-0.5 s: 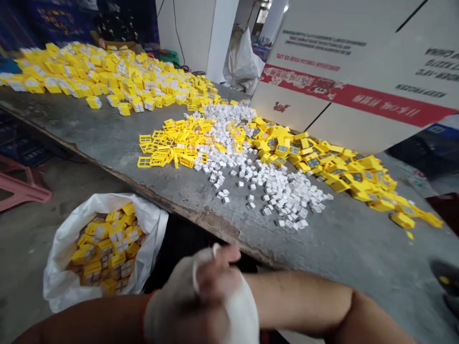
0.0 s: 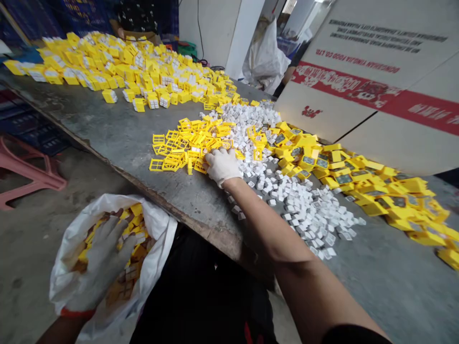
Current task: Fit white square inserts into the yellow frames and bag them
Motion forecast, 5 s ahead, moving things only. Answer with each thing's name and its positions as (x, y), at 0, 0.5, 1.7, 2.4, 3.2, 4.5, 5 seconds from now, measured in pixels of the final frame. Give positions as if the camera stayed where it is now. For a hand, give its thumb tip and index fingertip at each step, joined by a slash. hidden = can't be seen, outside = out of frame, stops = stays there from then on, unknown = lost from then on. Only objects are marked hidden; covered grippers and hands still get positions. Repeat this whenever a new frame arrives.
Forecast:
yellow four-slot frame: hidden (229, 247) (236, 271) (252, 277) (241, 268) (234, 257) (239, 267)
white square insert: hidden hidden (232, 275) (248, 281) (236, 273) (230, 261) (234, 269)
white square insert: hidden hidden hidden (265, 267) (245, 263) (239, 255) (245, 264)
white square insert: hidden hidden (303, 243) (303, 243) (271, 218) (234, 257) (248, 265)
white square insert: hidden hidden hidden hidden hidden (254, 254) (243, 276)
right hand: (204, 163)/(203, 161) (223, 268)/(234, 265) (250, 286)/(242, 271) (269, 276)/(261, 261) (266, 218)/(259, 213) (256, 251)/(250, 242) (273, 258)/(255, 245)

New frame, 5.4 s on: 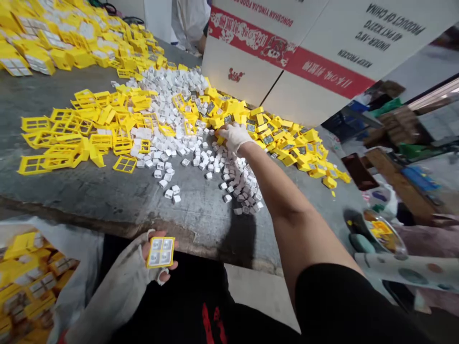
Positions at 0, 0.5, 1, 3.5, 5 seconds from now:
yellow four-slot frame: (161, 252) (167, 266) (160, 276) hidden hidden
white square insert: (154, 258) (162, 273) (153, 284) hidden hidden
white square insert: (167, 246) (172, 259) (166, 269) hidden hidden
white square insert: (156, 246) (159, 271) (149, 295) hidden hidden
white square insert: (165, 258) (172, 272) (166, 283) hidden hidden
yellow four-slot frame: (125, 164) (125, 164) (125, 164) (131, 179) (145, 283)
left hand: (164, 232)/(164, 231) (164, 258)/(162, 248) (152, 271)/(155, 257) (67, 254)/(89, 241) (139, 269)/(151, 243)
right hand: (224, 141)/(217, 137) (203, 209)/(203, 200) (211, 220)/(196, 198) (137, 191)/(142, 189) (180, 222)/(180, 215)

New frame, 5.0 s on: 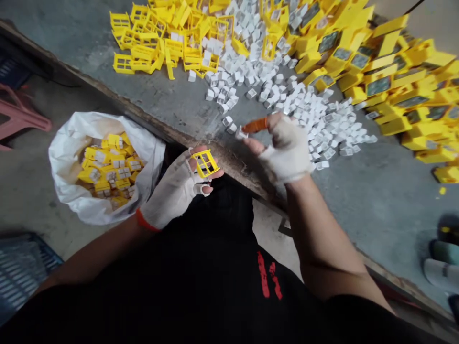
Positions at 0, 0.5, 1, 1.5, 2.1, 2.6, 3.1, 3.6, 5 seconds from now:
yellow four-slot frame: (205, 163) (211, 168) (194, 163) (221, 175) (205, 172) (184, 159) (204, 181) (185, 165) (240, 145)
white square insert: (241, 134) (206, 178) (192, 169) (215, 179) (201, 175) (182, 165) (182, 167) (182, 169) (221, 159)
white square insert: (232, 128) (232, 128) (230, 133) (233, 177) (204, 163) (187, 154) (188, 158) (189, 161) (246, 147)
white square insert: (227, 121) (227, 121) (227, 121) (227, 121) (227, 121) (221, 127) (205, 184) (190, 172) (230, 164)
left hand: (201, 153)/(204, 150) (210, 172)/(206, 155) (191, 151)/(195, 153) (216, 159)/(225, 161) (201, 156)/(210, 165) (177, 150)/(190, 154) (204, 166)/(209, 175) (180, 154)/(193, 158) (239, 142)/(231, 162)
right hand: (233, 140)/(232, 136) (220, 189)/(211, 180) (228, 136)/(226, 133) (235, 178)/(229, 173) (227, 177)/(209, 170) (221, 133)/(217, 130) (217, 190)/(205, 187) (219, 113)/(212, 118) (255, 139)/(242, 138)

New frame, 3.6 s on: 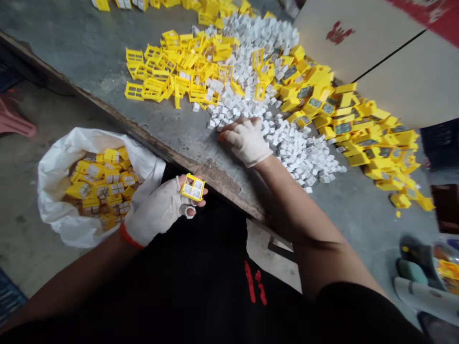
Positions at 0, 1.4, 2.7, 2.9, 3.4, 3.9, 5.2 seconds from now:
yellow four-slot frame: (193, 188) (232, 187) (223, 193) (222, 195) (224, 202) hidden hidden
white square insert: (187, 190) (226, 185) (219, 199) hidden hidden hidden hidden
white square insert: (198, 185) (252, 178) (236, 192) hidden hidden hidden hidden
white square insert: (196, 194) (236, 190) (231, 200) hidden hidden hidden hidden
yellow plastic housing: hidden hidden (252, 169) (241, 195) (241, 201) (227, 201) (169, 189)
left hand: (187, 175)/(198, 181) (243, 170)/(234, 186) (223, 184)/(223, 176) (227, 185)/(227, 178) (235, 191)/(233, 185) (230, 209)/(229, 187) unknown
right hand: (222, 139)/(215, 142) (257, 168)/(245, 166) (243, 183)/(243, 156) (244, 222)/(238, 188) (242, 222)/(235, 193) (229, 211)/(226, 187) (150, 159)/(147, 144)

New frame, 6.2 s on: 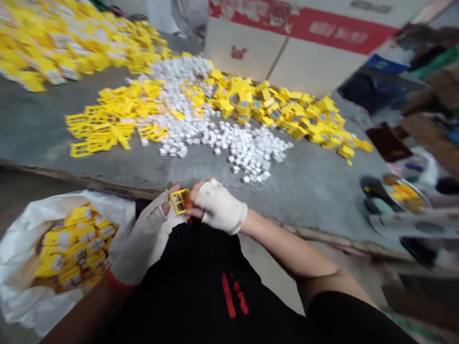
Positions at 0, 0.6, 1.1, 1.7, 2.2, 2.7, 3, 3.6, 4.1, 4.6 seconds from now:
yellow four-slot frame: (180, 201) (205, 220) (202, 215) (207, 212) (199, 215) (198, 216) (200, 220) (200, 228) (189, 217) (193, 223)
white square insert: hidden hidden (226, 184) (212, 216) (196, 219) (194, 221) (196, 223) (198, 233) (186, 223) (192, 230)
white square insert: hidden hidden (229, 188) (229, 188) (226, 186) (226, 189) (225, 194) (206, 203) (184, 214) (190, 220)
left hand: (173, 199)/(180, 189) (209, 210)/(204, 208) (203, 212)/(199, 203) (211, 215)/(203, 201) (198, 211)/(197, 204) (195, 210)/(198, 204) (199, 213)/(203, 207) (198, 219)/(204, 218) (186, 212)/(189, 210) (193, 219)/(193, 211)
right hand: (180, 210)/(184, 208) (251, 177)/(246, 166) (236, 180)/(234, 175) (211, 226)/(211, 220) (230, 187)/(228, 184) (235, 192)/(228, 185) (223, 196)/(220, 195) (200, 229)/(195, 223) (213, 184)/(212, 181) (200, 226)/(196, 222)

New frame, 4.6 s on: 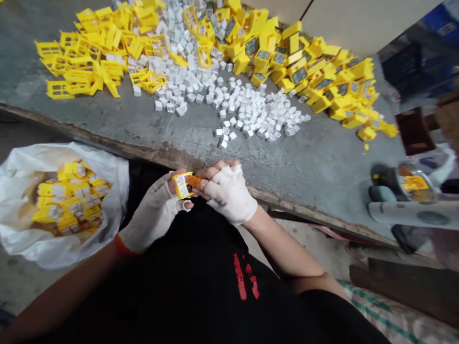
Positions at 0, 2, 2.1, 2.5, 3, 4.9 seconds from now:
yellow four-slot frame: (184, 185) hidden (166, 156) (189, 179) (192, 183) hidden
white square insert: (182, 192) hidden (163, 163) (185, 185) (189, 188) hidden
white square insert: (180, 181) hidden (160, 152) (184, 175) (188, 177) hidden
white square insert: hidden hidden (169, 148) (194, 174) (196, 179) hidden
yellow plastic housing: hidden (251, 68) (242, 83) (238, 158) (219, 172) hidden
right hand: (192, 189)/(188, 186) (244, 76)/(248, 65) (236, 90)/(239, 81) (243, 156)/(241, 150) (216, 188)/(213, 154) unknown

